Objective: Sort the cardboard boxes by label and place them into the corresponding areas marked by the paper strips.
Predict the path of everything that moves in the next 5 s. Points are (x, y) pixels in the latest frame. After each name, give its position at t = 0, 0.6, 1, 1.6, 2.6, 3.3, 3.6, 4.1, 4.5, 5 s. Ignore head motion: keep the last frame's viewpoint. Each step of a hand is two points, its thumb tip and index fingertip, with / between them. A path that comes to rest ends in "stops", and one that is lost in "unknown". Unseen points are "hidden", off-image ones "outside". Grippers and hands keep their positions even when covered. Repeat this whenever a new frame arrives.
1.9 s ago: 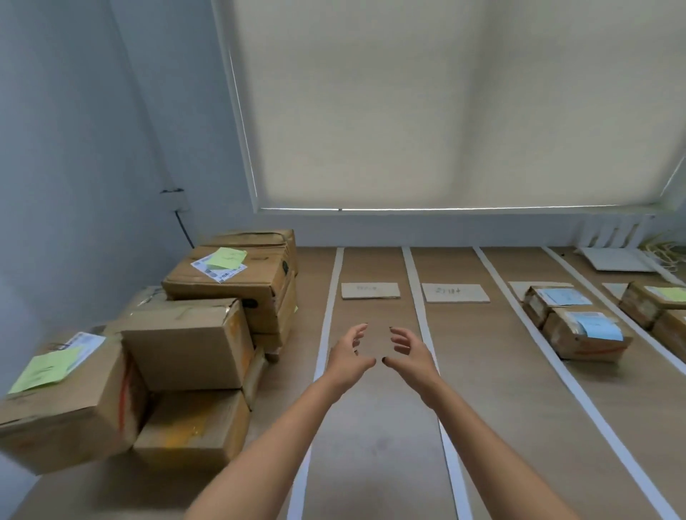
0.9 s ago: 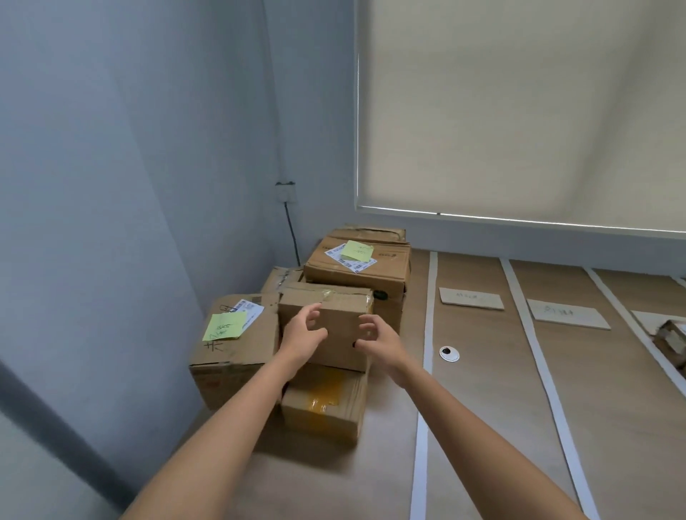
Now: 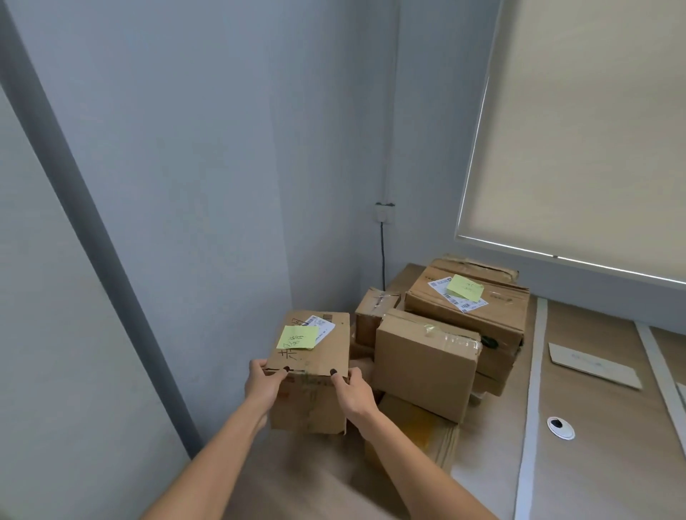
tall cardboard box with red print and green note: (310, 368) (352, 286) (526, 287) outside outside outside outside outside outside outside
left hand: (283, 370)/(272, 366) (329, 287)/(311, 283) (509, 292)/(484, 269) outside outside unknown
right hand: (334, 369)/(345, 366) (394, 284)/(395, 289) (601, 300)/(602, 303) outside outside unknown

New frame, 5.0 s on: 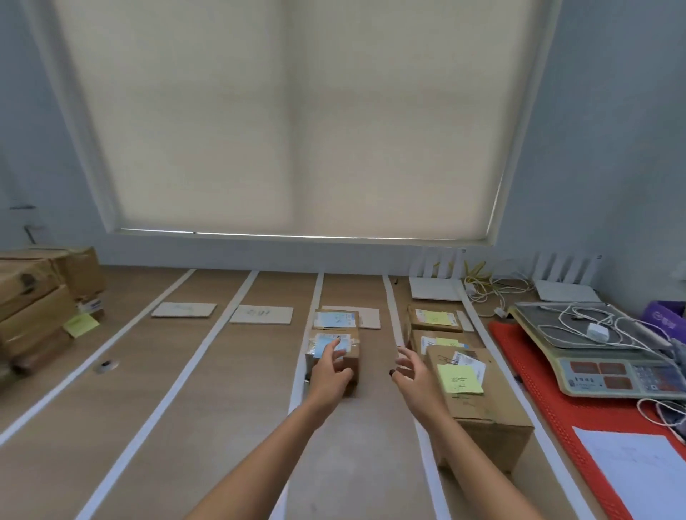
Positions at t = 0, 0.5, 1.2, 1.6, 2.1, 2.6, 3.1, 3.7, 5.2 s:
plain square cardboard box with numbered label and green note: outside outside outside outside outside outside outside outside (46, 367)
left hand: (348, 369)/(339, 337) (242, 383)/(238, 343) (152, 393)/(161, 350) (66, 383)/(87, 345) outside/(11, 341) outside outside outside outside
right hand: (393, 370)/(397, 346) (266, 390)/(280, 354) (159, 402)/(180, 360) (70, 399)/(100, 362) outside/(28, 348) outside outside outside (7, 390)/(41, 366)

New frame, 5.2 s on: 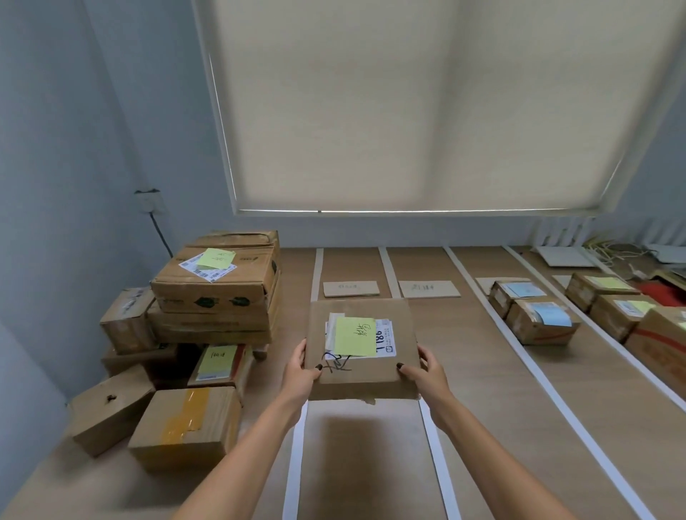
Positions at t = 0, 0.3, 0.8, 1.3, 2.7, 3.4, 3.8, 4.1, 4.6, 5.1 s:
plain square cardboard box with numbered label and green note: (361, 348) (362, 351) (442, 364) (562, 375) outside outside stops
left hand: (316, 372)/(306, 340) (319, 371)/(311, 340) (425, 366)/(401, 345) (559, 380)/(526, 357) outside outside outside outside outside/(683, 333) (612, 350)/(586, 324)
right hand: (401, 369)/(406, 346) (403, 374)/(407, 347) (483, 370)/(484, 356) (623, 382)/(612, 366) outside outside outside outside outside (643, 356)/(624, 326)

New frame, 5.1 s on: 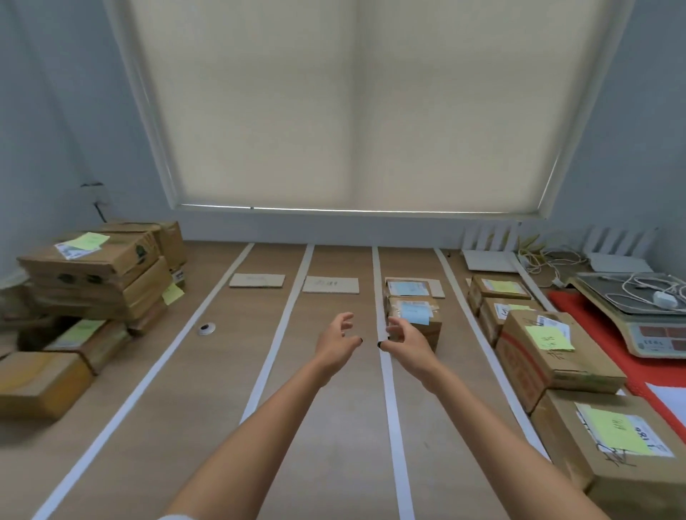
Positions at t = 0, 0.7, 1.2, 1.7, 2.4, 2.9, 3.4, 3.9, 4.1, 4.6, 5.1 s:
small cardboard box with yellow tape: (41, 385) (41, 385) (41, 385) (41, 385) (38, 379) (65, 334) (167, 330) (211, 343) (224, 344) (236, 341) (261, 341)
left hand: (358, 337)/(352, 312) (222, 319)/(227, 299) (107, 312)/(120, 292) (11, 343)/(19, 326) outside outside/(9, 318) (112, 308)/(111, 314) (165, 318)/(165, 318) (179, 326)/(181, 309) (197, 328)/(201, 306) (223, 326)/(231, 322)
right hand: (379, 343)/(386, 316) (241, 331)/(256, 311) (107, 317)/(133, 299) (32, 347)/(62, 328) (4, 372)/(47, 352) (49, 326)/(90, 306) (178, 310)/(193, 319) (226, 325)/(239, 327) (240, 339)/(254, 327) (249, 334)/(261, 321) (271, 335)/(288, 322)

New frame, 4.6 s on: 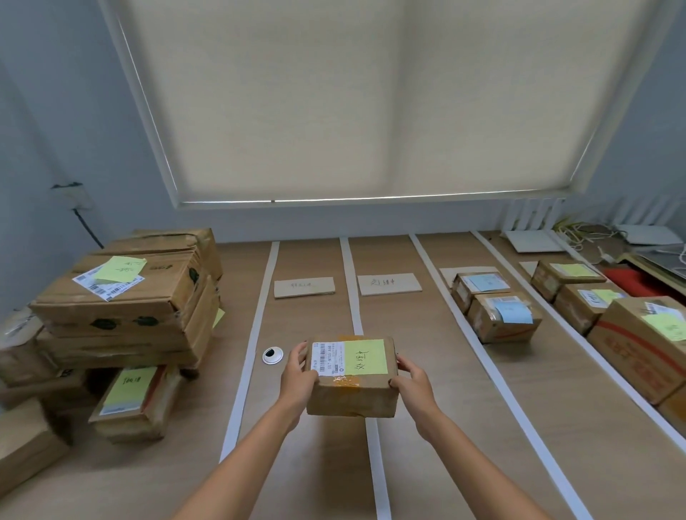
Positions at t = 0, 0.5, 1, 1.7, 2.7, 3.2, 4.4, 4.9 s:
small cardboard box with yellow tape: (352, 376) (376, 370) (409, 355) (390, 298) stops
wide flat cardboard box with leaf logos: (120, 291) (120, 291) (120, 291) (120, 291) (120, 291) (120, 291) (140, 293) (155, 284)
left hand: (315, 372)/(306, 341) (342, 364)/(343, 355) (381, 348)/(376, 337) (370, 298)/(364, 288) (375, 295)/(362, 286) (350, 316)/(340, 297) (44, 294)/(38, 284) (58, 289)/(51, 278)
right hand: (387, 372)/(389, 352) (405, 367)/(413, 347) (439, 362)/(447, 348) (414, 301)/(418, 294) (422, 293)/(425, 283) (388, 320)/(391, 304) (158, 288)/(184, 283) (178, 286)/(198, 275)

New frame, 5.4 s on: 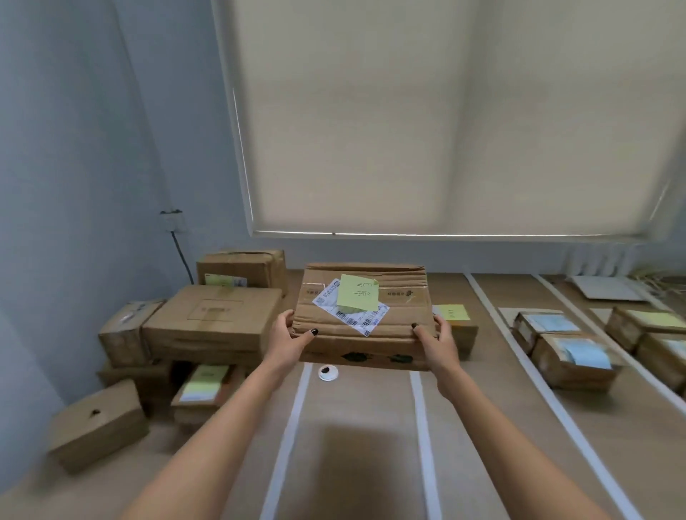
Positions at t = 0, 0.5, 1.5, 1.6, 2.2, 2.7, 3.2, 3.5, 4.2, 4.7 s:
wide flat cardboard box with leaf logos: (362, 316) (510, 343) outside outside outside outside outside outside outside hidden
left hand: (313, 334)/(292, 312) (518, 376)/(483, 345) outside outside outside outside outside outside outside (672, 415)/(630, 379)
right hand: (416, 325)/(430, 313) (665, 374)/(665, 355) outside outside outside outside outside outside outside outside/(682, 395)

